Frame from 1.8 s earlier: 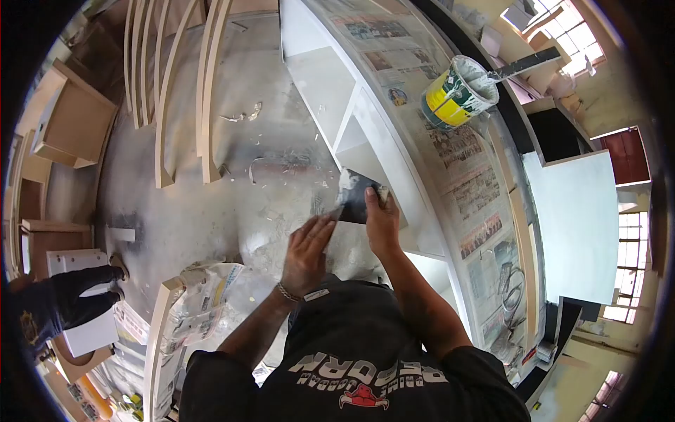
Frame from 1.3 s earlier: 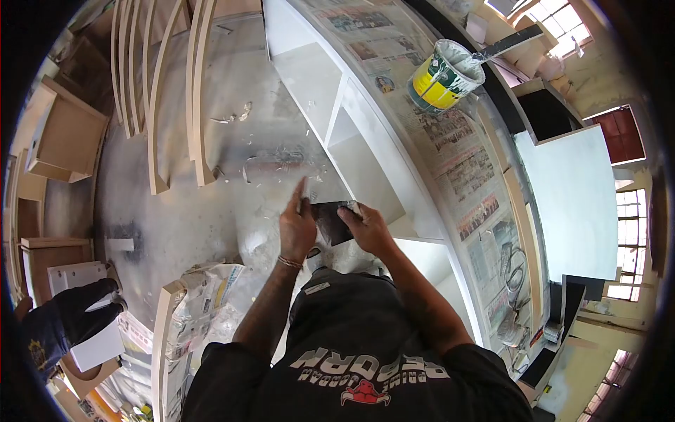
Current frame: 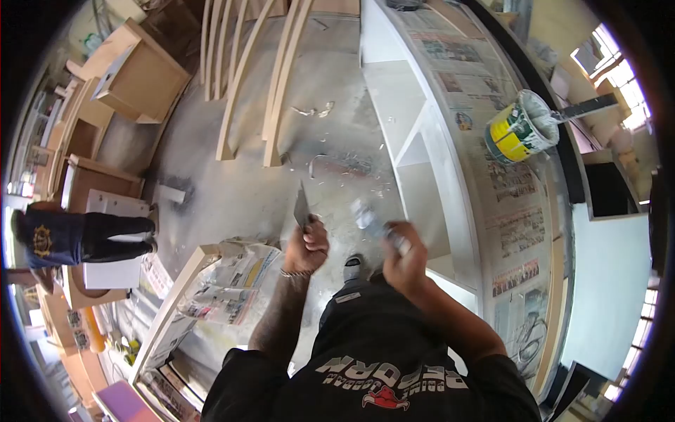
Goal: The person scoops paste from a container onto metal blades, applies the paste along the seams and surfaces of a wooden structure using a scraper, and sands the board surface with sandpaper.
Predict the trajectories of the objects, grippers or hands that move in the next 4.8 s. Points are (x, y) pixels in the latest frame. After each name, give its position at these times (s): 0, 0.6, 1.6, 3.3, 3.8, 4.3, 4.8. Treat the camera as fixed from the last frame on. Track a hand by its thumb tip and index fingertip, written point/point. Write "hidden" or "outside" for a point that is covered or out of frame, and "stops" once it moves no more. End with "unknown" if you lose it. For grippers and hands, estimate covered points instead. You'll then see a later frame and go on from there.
dark rectangular metal blade: (302, 207) (303, 215) (564, 153) outside outside outside outside
paste-smeared metal scraper blade: (374, 224) (373, 184) (553, 234) outside outside outside outside
open yellow and green paste can: (520, 128) (520, 128) (561, 179) outside outside outside outside
long flat black stirring stick: (575, 111) (575, 111) (620, 229) outside outside hidden hidden
left hand: (305, 215)/(307, 219) (297, 214)/(305, 220) (570, 158)/(577, 148) outside outside outside outside
right hand: (378, 236)/(386, 229) (387, 181)/(390, 176) (569, 247)/(566, 224) outside outside outside outside

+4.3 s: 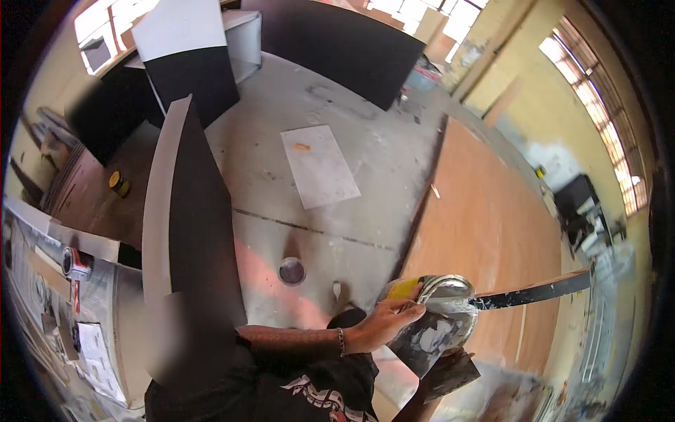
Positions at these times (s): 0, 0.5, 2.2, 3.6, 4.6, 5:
dark rectangular metal blade: (424, 342) (384, 126) (149, 70) (162, 141) hidden hidden
paste-smeared metal scraper blade: (451, 377) (434, 155) (157, 63) (173, 120) (171, 92) (180, 92)
open yellow and green paste can: (435, 306) (383, 120) (138, 76) (166, 132) (173, 122) (173, 122)
long flat black stirring stick: (519, 298) (412, 65) (116, 67) (146, 122) (156, 93) (164, 89)
left hand: (418, 306)/(423, 316) (360, 110)/(369, 118) (141, 77)/(140, 79) (161, 140)/(157, 144) (186, 110)/(185, 116) (190, 106)/(190, 110)
right hand: (456, 354)/(450, 352) (416, 136)/(413, 146) (142, 70)/(150, 69) (171, 121)/(168, 123) (158, 96)/(158, 98) (166, 91)/(166, 90)

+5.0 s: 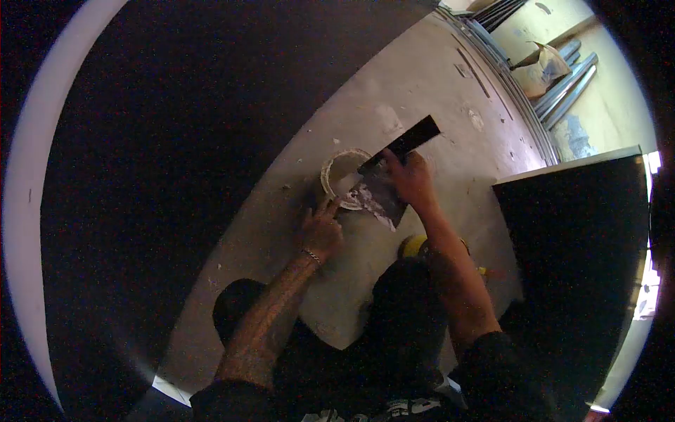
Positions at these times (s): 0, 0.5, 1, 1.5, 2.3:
dark rectangular metal blade: hidden (341, 207) (355, 195) (348, 197) (389, 274)
paste-smeared metal scraper blade: (380, 197) (494, 187) (455, 256) (424, 212) (377, 304)
long flat black stirring stick: (394, 150) (485, 130) (474, 192) (435, 165) (470, 224)
left hand: (340, 224)/(336, 221) (337, 202)/(331, 200) (343, 189)/(335, 176) (354, 209)/(346, 196) (368, 331)/(375, 318)
right hand: (386, 156)/(397, 156) (512, 116)/(511, 118) (480, 193)/(482, 182) (441, 165)/(446, 166) (408, 282)/(386, 287)

